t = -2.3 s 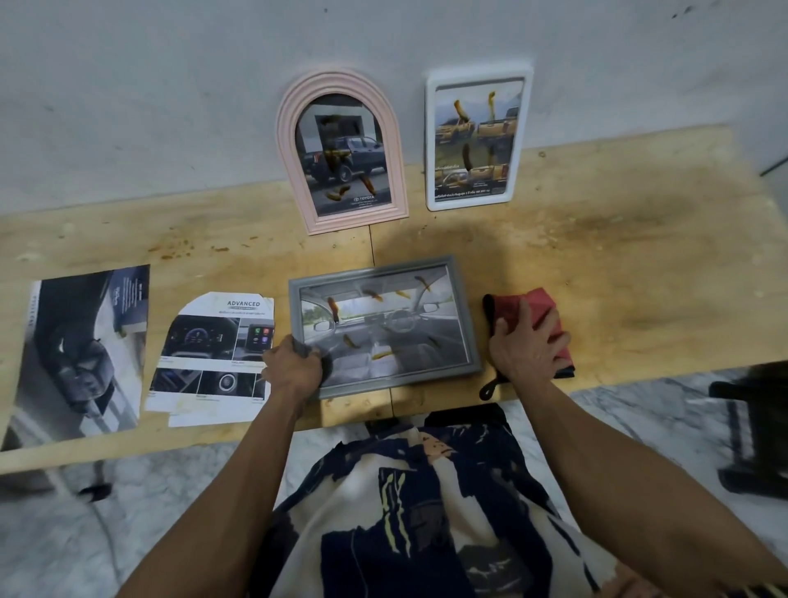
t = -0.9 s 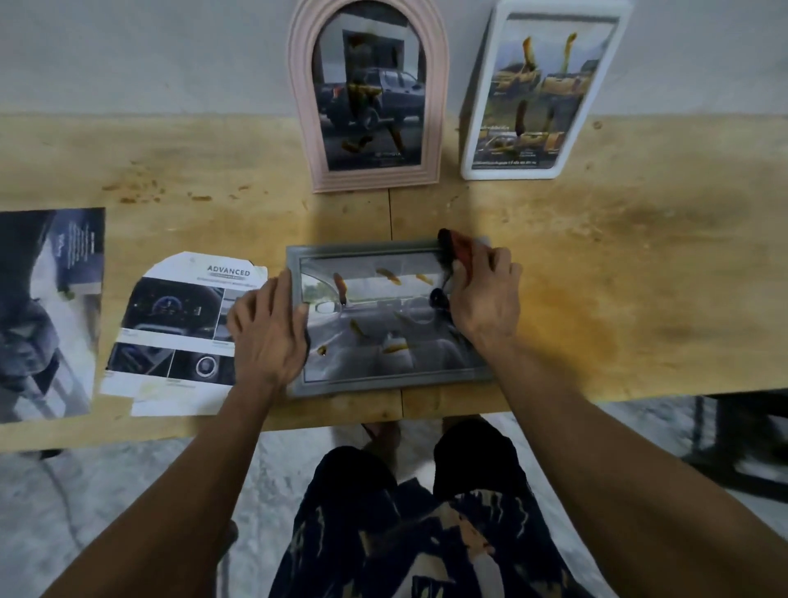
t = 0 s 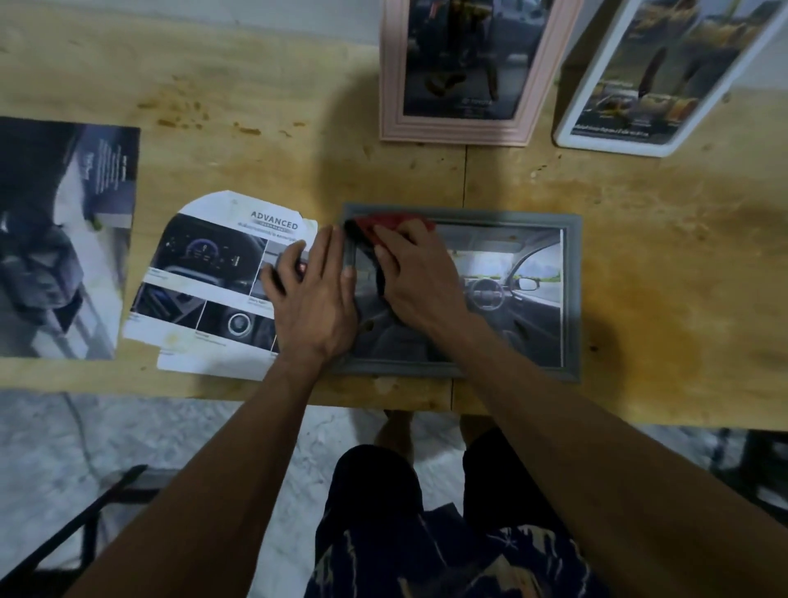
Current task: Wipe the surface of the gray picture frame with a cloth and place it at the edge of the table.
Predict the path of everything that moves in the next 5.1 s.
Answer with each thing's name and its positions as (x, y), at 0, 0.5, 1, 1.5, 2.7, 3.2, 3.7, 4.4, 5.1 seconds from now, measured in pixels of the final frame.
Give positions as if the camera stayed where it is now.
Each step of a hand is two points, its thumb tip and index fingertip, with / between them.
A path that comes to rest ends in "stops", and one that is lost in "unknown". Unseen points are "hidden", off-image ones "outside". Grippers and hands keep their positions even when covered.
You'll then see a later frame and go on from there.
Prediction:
red and black cloth: (384, 237) (379, 314) (450, 294) (453, 296) (485, 341) (502, 299) (547, 245) (375, 234) (533, 277)
right hand: (385, 247)/(384, 231) (379, 343)/(366, 321) (454, 253)/(446, 257) (421, 304)/(426, 296) (493, 335)/(476, 318) (526, 327)/(511, 297) (536, 259)/(558, 237) (363, 275)/(363, 234) (507, 314)/(519, 288)

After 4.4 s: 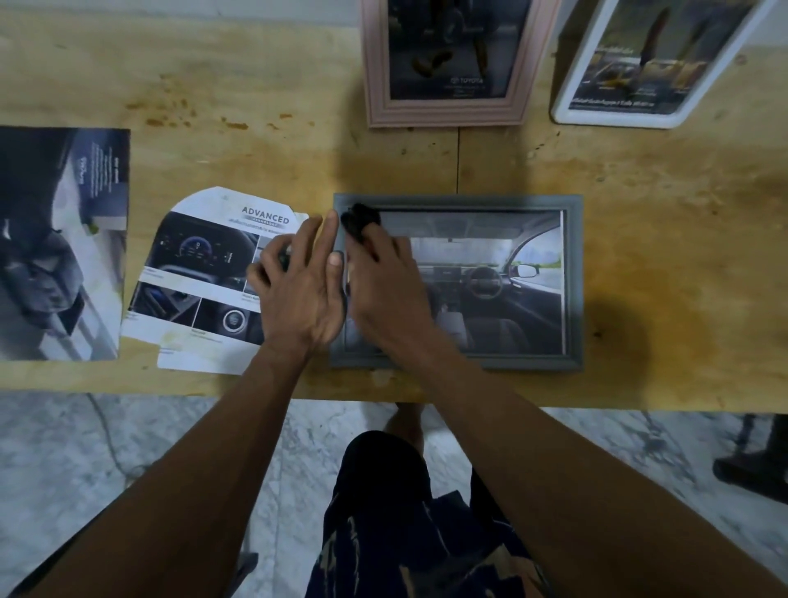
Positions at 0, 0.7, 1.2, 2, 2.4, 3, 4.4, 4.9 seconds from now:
gray picture frame: (458, 282) (455, 282) (457, 281) (450, 284) (451, 283) (454, 284) (387, 387) (242, 243)
red and black cloth: (362, 224) (527, 260) (373, 313) (582, 306) (624, 289) (652, 298) (631, 309) (631, 309)
left hand: (329, 252)/(327, 214) (334, 254)/(327, 213) (335, 253)/(330, 213) (344, 251)/(332, 213) (346, 258)/(338, 218) (342, 288)/(334, 265) (211, 390)/(233, 426) (53, 293)/(62, 310)
right hand: (355, 267)/(353, 225) (505, 301)/(517, 273) (369, 355)/(366, 333) (596, 321)/(596, 321) (641, 316)/(643, 284) (627, 307)/(641, 282) (560, 397)/(531, 399) (399, 248)/(400, 221)

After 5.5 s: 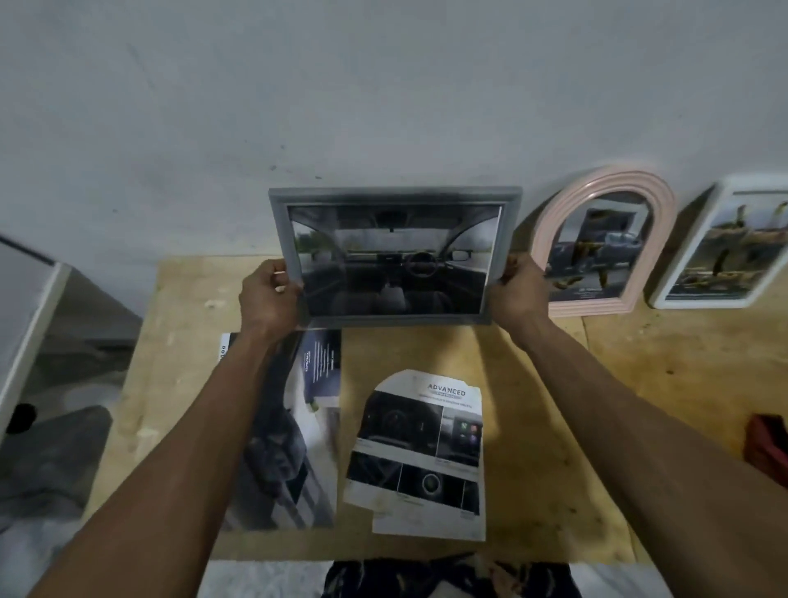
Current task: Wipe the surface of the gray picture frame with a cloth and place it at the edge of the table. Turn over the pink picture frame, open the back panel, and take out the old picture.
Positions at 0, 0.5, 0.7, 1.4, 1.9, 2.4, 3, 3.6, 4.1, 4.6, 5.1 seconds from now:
pink arched picture frame: (600, 244) (600, 244) (600, 244) (600, 244) (600, 244) (595, 247) (649, 371) (673, 480) (628, 476) (610, 469) (602, 464)
brown arched back panel: hidden hidden hidden hidden hidden hidden hidden (695, 481) (649, 489) (635, 483) (629, 478)
arched pickup truck picture: (598, 245) (598, 245) (598, 245) (598, 245) (598, 245) (593, 251) (645, 368) hidden hidden hidden hidden
left hand: (291, 290)/(296, 273) (302, 282)/(304, 268) (300, 282)/(302, 267) (315, 269)/(287, 265) (507, 274)/(500, 270) (540, 265)/(535, 263) (591, 395)/(600, 392) (582, 463)/(587, 470) (574, 517)/(563, 497) (582, 514)/(543, 489) (581, 504)/(554, 496)
right hand: (497, 287)/(500, 263) (486, 278)/(491, 262) (484, 277)/(488, 261) (490, 272)/(503, 251) (647, 272)/(667, 250) (662, 269)/(657, 251) (747, 382)/(715, 363) outside/(780, 495) (729, 566)/(716, 505) (707, 561)/(710, 497) (696, 542)/(692, 487)

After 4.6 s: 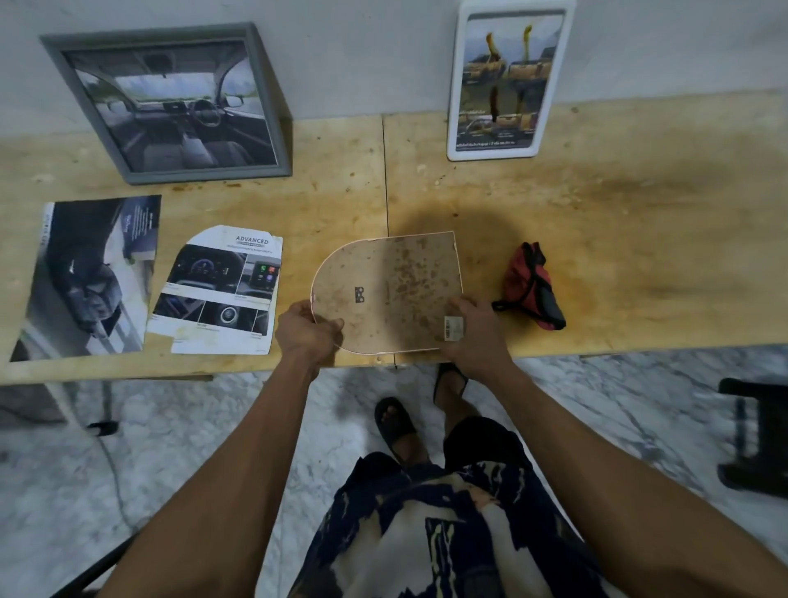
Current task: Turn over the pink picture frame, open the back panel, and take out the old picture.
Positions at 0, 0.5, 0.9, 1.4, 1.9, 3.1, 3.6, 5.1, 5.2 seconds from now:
pink arched picture frame: (388, 295) (389, 296) (391, 296) (387, 296) (388, 295) (393, 314) (393, 314) (393, 300) (392, 301)
brown arched back panel: (388, 293) (389, 294) (387, 295) (368, 294) (349, 295) (363, 220) (368, 181) stops
arched pickup truck picture: hidden hidden hidden hidden hidden (399, 321) (399, 321) (395, 301) (395, 301)
left hand: (342, 322)/(318, 308) (344, 315)/(328, 313) (349, 289)/(322, 301) (332, 300)/(308, 310) (310, 300)/(282, 300) (312, 236)/(287, 222) (323, 198)/(302, 186) (342, 302)/(334, 307) (339, 302)/(334, 307)
right hand: (433, 345)/(451, 302) (438, 339)/(443, 299) (438, 339)/(450, 289) (442, 339)/(454, 286) (429, 339)/(455, 295) (416, 240)/(425, 205) (422, 190)/(429, 175) (404, 314)/(415, 279) (405, 315)/(416, 278)

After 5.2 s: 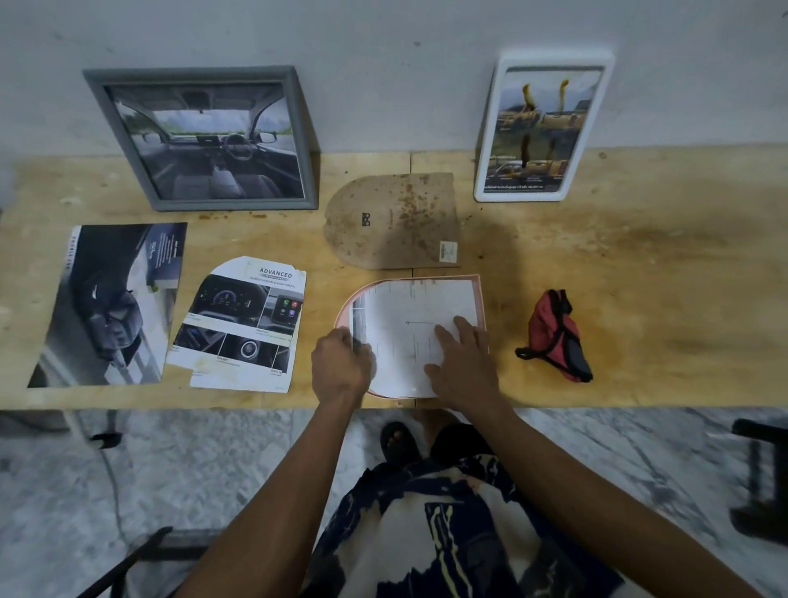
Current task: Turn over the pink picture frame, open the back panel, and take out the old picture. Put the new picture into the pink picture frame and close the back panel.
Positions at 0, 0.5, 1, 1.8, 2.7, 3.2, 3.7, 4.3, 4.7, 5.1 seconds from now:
pink arched picture frame: (411, 338) (410, 339) (411, 339) (445, 341) stops
arched pickup truck picture: (414, 337) (412, 337) (414, 337) (374, 347) (234, 329) (109, 319) (115, 316) (104, 318) stops
arched "ADVANCED" dashboard picture: (238, 319) (238, 319) (238, 319) (238, 319) (238, 319) (238, 319) (238, 319) (230, 318) (237, 318) (211, 295)
left hand: (363, 345)/(357, 349) (363, 338)/(363, 353) (370, 334)/(353, 330) (300, 326)/(296, 307) (177, 355)/(147, 337) (38, 331)/(34, 310) (62, 332)/(56, 318) (172, 327)/(173, 313) (183, 318)/(185, 314) (166, 327)/(159, 318)
right hand: (429, 360)/(440, 322) (428, 359)/(438, 322) (426, 361)/(437, 323) (412, 296)/(408, 275) (289, 329)/(278, 324) (146, 326)/(147, 321) (151, 318)/(152, 311) (250, 344)/(273, 324) (261, 345)/(283, 324) (263, 313)/(299, 305)

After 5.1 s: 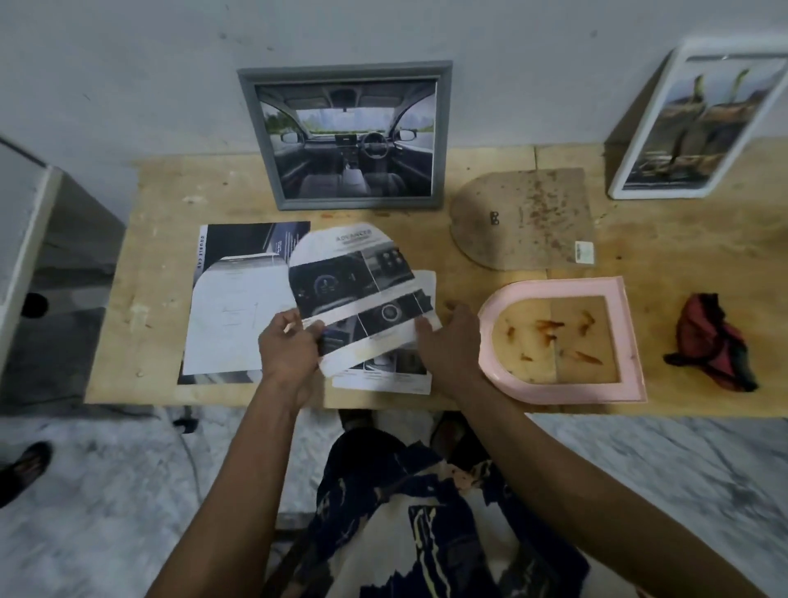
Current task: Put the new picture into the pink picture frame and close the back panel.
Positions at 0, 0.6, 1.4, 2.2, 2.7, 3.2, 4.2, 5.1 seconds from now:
pink arched picture frame: (560, 340) (560, 340) (560, 340) (544, 340) (547, 342) (556, 341) (556, 341) (547, 342)
brown arched back panel: (523, 219) (523, 219) (523, 219) (523, 219) (523, 219) (523, 219) (527, 227) (599, 342)
arched "ADVANCED" dashboard picture: (361, 297) (441, 352) (565, 348) (577, 341) (570, 347) (566, 336) stops
left hand: (322, 329)/(315, 320) (399, 352)/(390, 343) (506, 354)/(480, 326) (533, 367)/(490, 326) (517, 369)/(487, 323) (511, 273)/(465, 266) (489, 237)/(457, 231) (504, 351)/(483, 323)
right hand: (420, 317)/(445, 308) (507, 371)/(511, 335) (627, 351)/(629, 332) (605, 360)/(616, 327) (606, 371)/(615, 330) (607, 268)/(617, 249) (603, 221)/(603, 220) (656, 348)/(702, 326)

